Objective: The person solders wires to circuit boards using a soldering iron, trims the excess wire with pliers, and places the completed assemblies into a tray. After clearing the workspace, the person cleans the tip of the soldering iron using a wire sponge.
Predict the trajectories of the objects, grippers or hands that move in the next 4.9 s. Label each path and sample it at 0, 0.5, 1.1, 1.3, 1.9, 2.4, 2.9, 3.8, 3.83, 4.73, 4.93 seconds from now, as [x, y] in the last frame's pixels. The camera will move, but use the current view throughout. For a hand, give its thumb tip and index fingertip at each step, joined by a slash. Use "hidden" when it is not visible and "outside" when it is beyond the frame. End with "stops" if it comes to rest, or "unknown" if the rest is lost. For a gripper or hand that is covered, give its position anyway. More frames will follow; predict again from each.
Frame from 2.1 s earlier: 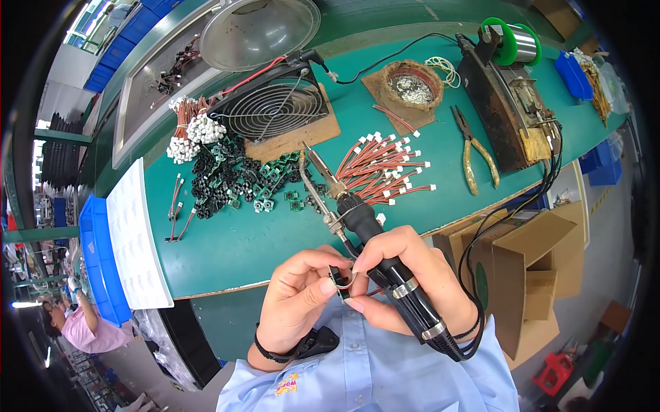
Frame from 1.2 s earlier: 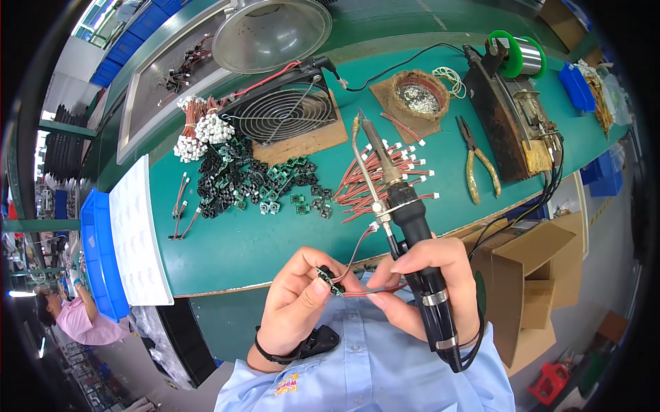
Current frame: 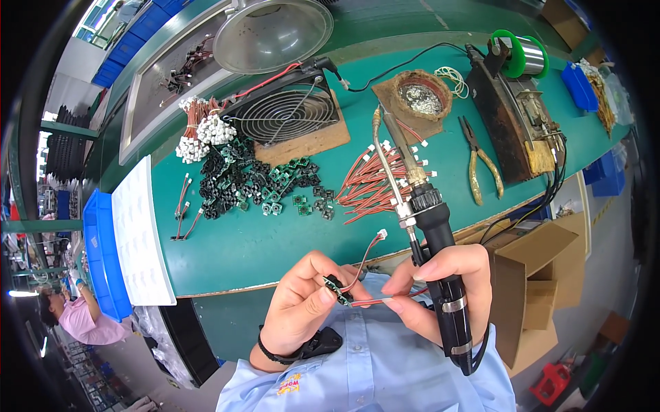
black soldering iron: [436, 232] [471, 250] [402, 294] [400, 292] [402, 294] [403, 296] [475, 194] [407, 298] [407, 298] [461, 262] [465, 181]
small green circuit board with lead: [338, 290] [307, 237] [301, 231] [302, 232] [306, 234] [303, 235] [293, 246] [298, 240] [298, 240] [289, 247] [288, 263]
red-black wire with white connector: [387, 299] [351, 218] [338, 209] [340, 210] [344, 213] [345, 215] [345, 228] [340, 217] [340, 217] [342, 228] [353, 252]
left hand: [324, 293]/[338, 281] [308, 237]/[312, 235] [307, 236]/[306, 232] [309, 237]/[307, 234] [311, 239]/[312, 236] [315, 241]/[308, 236] [295, 246]/[299, 243] [306, 245]/[301, 241] [306, 245]/[301, 241] [292, 249]/[293, 246] [284, 254]/[298, 255]
right hand: [387, 301]/[426, 269] [462, 314]/[501, 238] [393, 326]/[403, 299] [393, 325]/[402, 297] unknown

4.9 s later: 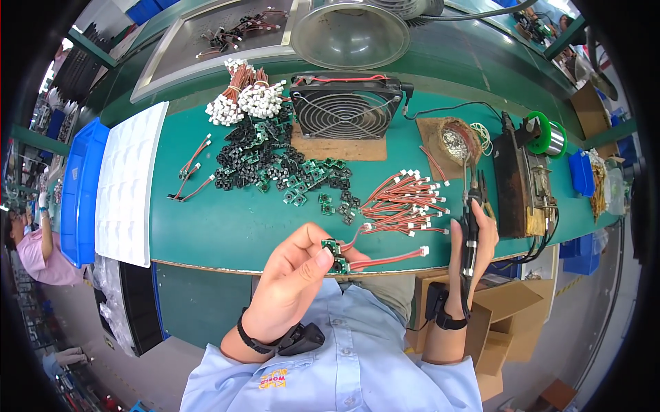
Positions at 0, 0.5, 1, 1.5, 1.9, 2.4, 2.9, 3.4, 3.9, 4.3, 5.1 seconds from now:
black soldering iron: [470, 225] [472, 233] [457, 243] [384, 222] [402, 228] [395, 230] [405, 246] [446, 245] [458, 242] [454, 240] [472, 246]
small green circuit board with lead: [335, 256] [342, 270] [168, 225] [167, 216] [167, 216] [167, 216] [167, 216] [167, 216] hidden hidden hidden
red-black wire with white connector: [388, 260] [396, 278] [195, 216] [188, 205] [188, 205] [188, 205] [188, 205] [188, 205] hidden hidden hidden
red-black wire with white connector: hidden hidden hidden hidden [372, 238] [372, 234] [378, 266] [413, 256] hidden hidden hidden
left hand: [327, 247]/[330, 252] [333, 264]/[337, 268] [166, 227]/[169, 217] [245, 251]/[239, 232] [362, 256]/[363, 231] [360, 243]/[356, 237] [368, 262]/[368, 260] [324, 216]/[320, 201] [194, 216]/[179, 187] [193, 187]/[192, 163] [205, 29]/[190, 13]
right hand: [461, 229]/[479, 210] [455, 228]/[477, 209] [429, 247]/[442, 232] [383, 249]/[375, 234] [386, 253]/[384, 238] [381, 255]/[379, 244] [384, 276]/[385, 264] [409, 261]/[435, 257] [425, 256]/[449, 249] [428, 250]/[449, 244] [442, 255]/[466, 243]

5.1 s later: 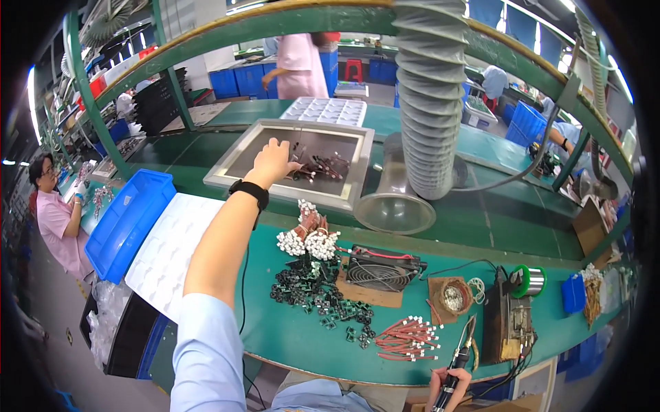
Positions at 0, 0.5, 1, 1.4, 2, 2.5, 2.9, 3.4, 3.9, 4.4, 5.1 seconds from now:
black soldering iron: [457, 368] [447, 365] [434, 372] [408, 362] [399, 365] [398, 366] [398, 367] [398, 367] [398, 366] [399, 369] [444, 369]
small green circuit board: hidden [331, 319] [350, 329] [365, 383] [362, 385] [364, 386] [364, 386] [366, 385] [366, 386] [368, 390] [365, 370]
red-black wire with white connector: hidden hidden hidden [378, 382] [372, 388] hidden hidden hidden hidden [382, 393] [391, 361]
left hand: [294, 160]/[286, 139] [316, 338]/[317, 324] [346, 334]/[349, 323] [362, 384]/[363, 376] [356, 380]/[365, 376] [357, 381]/[368, 380] [358, 380]/[368, 380] [357, 381]/[366, 380] [358, 384]/[367, 379] [358, 389]/[368, 382] [361, 369]/[359, 361]
right hand: [432, 375]/[452, 365] [422, 376]/[441, 370] [407, 383]/[426, 378] [381, 386]/[405, 372] [366, 392]/[392, 378] [364, 393]/[391, 379] [365, 393]/[391, 380] [366, 393]/[392, 379] [369, 393]/[394, 377] [372, 396]/[394, 378] [404, 394]/[440, 368]

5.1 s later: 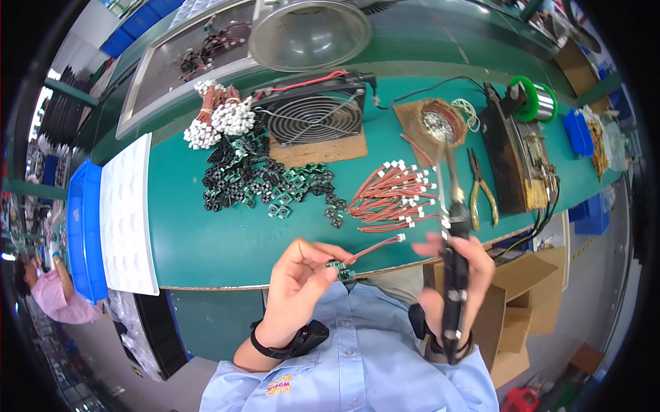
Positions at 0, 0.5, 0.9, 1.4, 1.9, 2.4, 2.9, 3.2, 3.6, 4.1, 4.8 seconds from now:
black soldering iron: [457, 247] [403, 309] [401, 308] [402, 308] [402, 307] [404, 312] [467, 293] [463, 255] [386, 220] [386, 213] [389, 254]
small green circuit board: [341, 272] [332, 250] [333, 251] [333, 252] [334, 252] [334, 254] [331, 278] [319, 275] [295, 270] [290, 268] hidden
red-black wire with white connector: [375, 247] [359, 224] [360, 227] [360, 227] [361, 228] [361, 228] [373, 259] [362, 251] [323, 245] [315, 242] [355, 303]
left hand: [337, 271]/[330, 262] [331, 251]/[321, 246] [333, 254]/[321, 248] [334, 255]/[324, 249] [334, 257]/[323, 250] [332, 257]/[322, 252] [320, 273]/[315, 265] [308, 274]/[303, 266] [288, 270]/[280, 266] [286, 268]/[276, 263] [349, 289]/[349, 286]
right hand: [407, 301]/[450, 244] [393, 335]/[404, 313] [391, 335]/[402, 310] [392, 335]/[404, 311] [393, 335]/[403, 311] [393, 339]/[403, 316] [443, 316]/[479, 294] [438, 269]/[457, 250] [383, 248]/[377, 237] [385, 240]/[375, 224] [372, 290]/[371, 282]

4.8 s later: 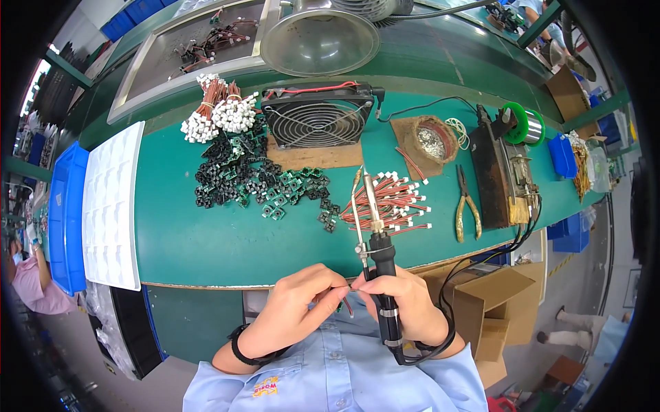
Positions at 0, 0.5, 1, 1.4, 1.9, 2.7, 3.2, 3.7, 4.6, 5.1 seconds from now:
black soldering iron: [383, 260] [386, 265] [396, 265] [413, 254] [392, 256] [384, 258] [384, 257] [381, 258] stops
red-black wire with white connector: [348, 306] [354, 296] [361, 285] [366, 276] [358, 280] [356, 282] stops
red-black wire with white connector: [353, 287] [355, 291] [361, 295] [369, 289] [371, 302] stops
left hand: [341, 293]/[342, 289] [346, 301]/[345, 292] [345, 302]/[348, 298] [337, 291]/[336, 272] [327, 287]/[342, 269] [323, 285]/[339, 269] [321, 286]/[336, 268] [321, 289]/[334, 271] [325, 291]/[338, 276] [325, 293]/[340, 280]
right hand: [363, 295]/[366, 285] [370, 306]/[368, 287] [362, 297]/[382, 288] [375, 293]/[410, 267] [351, 308]/[387, 279] [344, 313]/[378, 285] stops

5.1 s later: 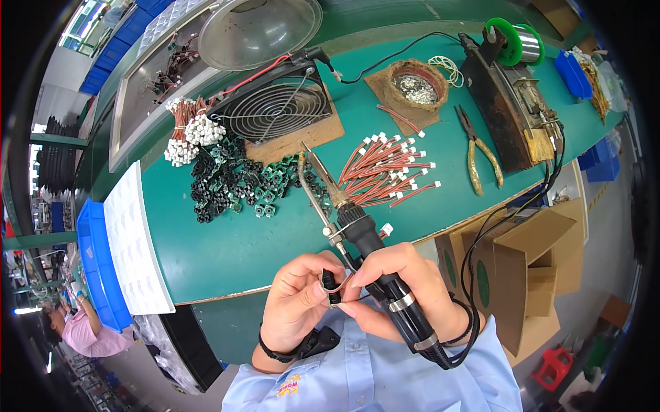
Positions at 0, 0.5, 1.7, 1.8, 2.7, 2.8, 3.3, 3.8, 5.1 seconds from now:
black soldering iron: [367, 242] [369, 243] [394, 234] [397, 227] [398, 295] [397, 294] [397, 293] [400, 294] [411, 297]
small green circuit board: [331, 286] [333, 287] [333, 283] [334, 281] [299, 237] [302, 237] [307, 239] [307, 241] [289, 249]
red-black wire with white connector: [350, 274] [350, 274] [353, 248] [352, 245] [298, 214] [301, 214] [305, 215] [305, 216] [291, 225]
red-black wire with white connector: [365, 297] [367, 294] [369, 282] [370, 279] [330, 214] [333, 214] [338, 217] [339, 219] [329, 225]
left hand: [316, 289]/[335, 270] [319, 290]/[338, 271] [331, 291]/[330, 272] [331, 290]/[329, 270] [299, 238]/[288, 236] [303, 238]/[290, 238] [304, 241]/[298, 236] [305, 242]/[296, 239] [285, 246]/[283, 245]
right hand: [348, 306]/[361, 276] [350, 308]/[364, 275] [362, 294]/[375, 262] [363, 292]/[376, 260] [390, 327]/[399, 300] [389, 327]/[399, 300] [391, 326]/[400, 298] [392, 325]/[399, 301] [412, 330]/[427, 302]

